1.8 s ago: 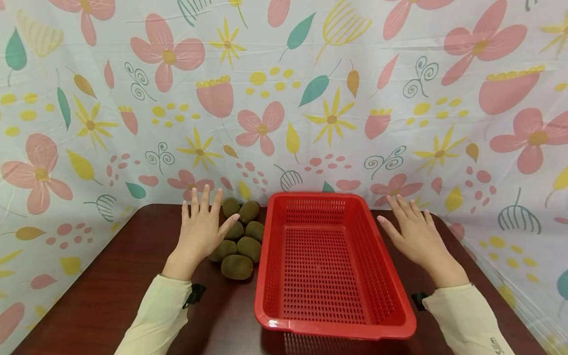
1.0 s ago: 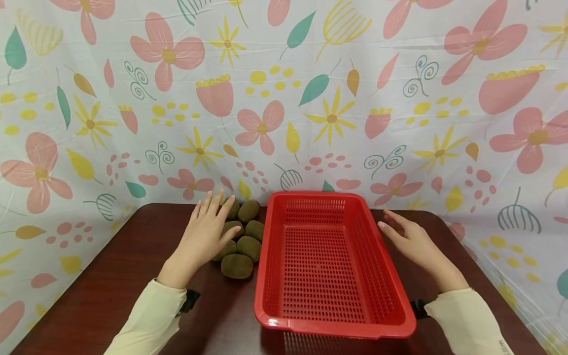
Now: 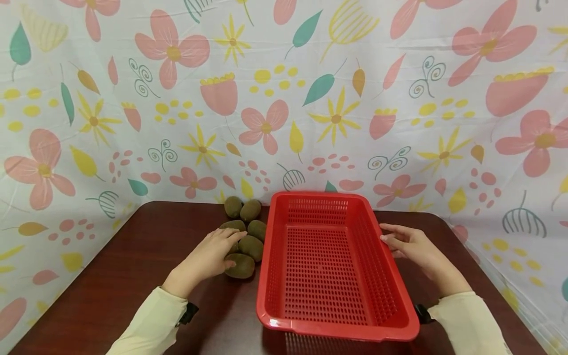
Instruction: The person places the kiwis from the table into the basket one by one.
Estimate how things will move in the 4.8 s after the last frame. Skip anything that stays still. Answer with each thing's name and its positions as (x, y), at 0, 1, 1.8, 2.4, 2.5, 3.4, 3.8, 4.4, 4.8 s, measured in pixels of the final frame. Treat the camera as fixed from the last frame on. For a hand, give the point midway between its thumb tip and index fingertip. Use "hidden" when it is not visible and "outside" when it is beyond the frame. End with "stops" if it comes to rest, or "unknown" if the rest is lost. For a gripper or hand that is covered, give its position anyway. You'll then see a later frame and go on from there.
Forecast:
brown kiwi: (240, 266) (242, 266) (243, 267) (240, 258) (240, 254) (261, 214) (281, 206) (305, 193) (318, 195)
left hand: (250, 249) (251, 264) (252, 268) (251, 259) (250, 255) (273, 215) (294, 204) (318, 193) (331, 195)

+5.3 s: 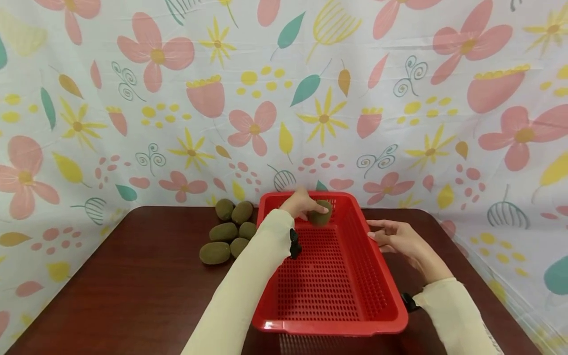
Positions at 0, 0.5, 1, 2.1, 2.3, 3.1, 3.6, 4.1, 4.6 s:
brown kiwi: (319, 212) (324, 236) (329, 239) stops
left hand: (328, 206) (335, 222) (341, 226) (326, 212) (319, 204) (274, 204) (245, 224) (231, 242) (229, 247)

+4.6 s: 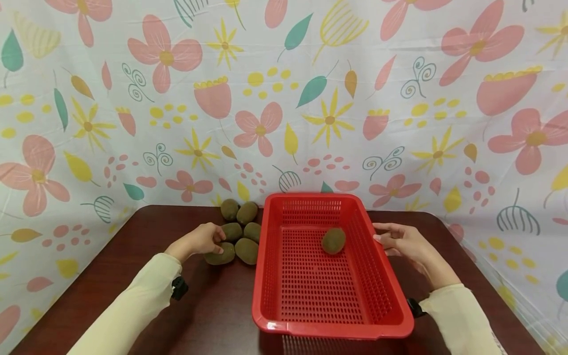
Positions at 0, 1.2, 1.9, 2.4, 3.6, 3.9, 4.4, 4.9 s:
brown kiwi: (220, 253) (220, 249) (232, 231) (275, 217) (345, 269) (349, 283) (351, 295) (351, 297)
left hand: (234, 247) (236, 246) (254, 223) (289, 215) (359, 264) (366, 275) (371, 283) (369, 287)

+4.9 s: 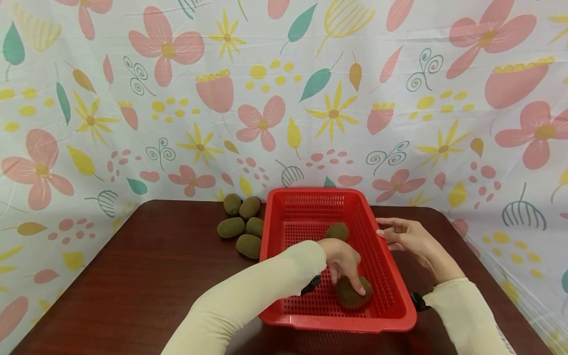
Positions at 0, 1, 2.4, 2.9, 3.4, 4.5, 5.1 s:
left hand: (372, 282) (348, 244) (266, 232) (264, 243) (264, 245) (263, 249) (259, 244)

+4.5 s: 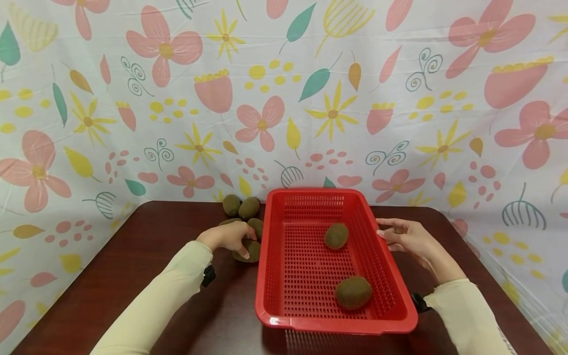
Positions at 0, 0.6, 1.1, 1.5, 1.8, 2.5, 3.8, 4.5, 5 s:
brown kiwi: (247, 250) (244, 249) (242, 243) (242, 233) (241, 225) (254, 206) (308, 197) (309, 220) (310, 226)
left hand: (262, 250) (258, 245) (256, 240) (254, 231) (252, 225) (260, 202) (315, 187) (320, 212) (321, 215)

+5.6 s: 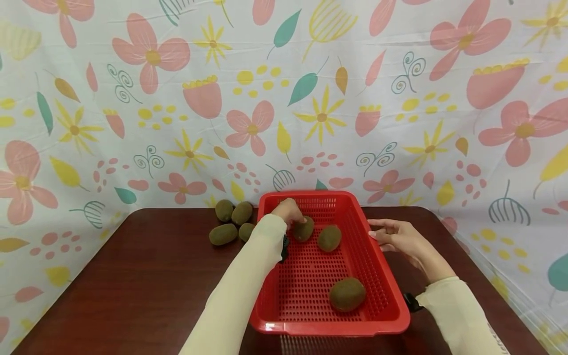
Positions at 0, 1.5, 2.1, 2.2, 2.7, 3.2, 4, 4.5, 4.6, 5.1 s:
brown kiwi: (223, 234) (223, 234) (223, 234) (223, 234) (223, 238) (224, 240) (223, 239) (225, 229) (226, 227) (243, 210)
left hand: (312, 220) (241, 206) (232, 219) (233, 222) (237, 230) (239, 237) (237, 235) (238, 224) (240, 221) (254, 207)

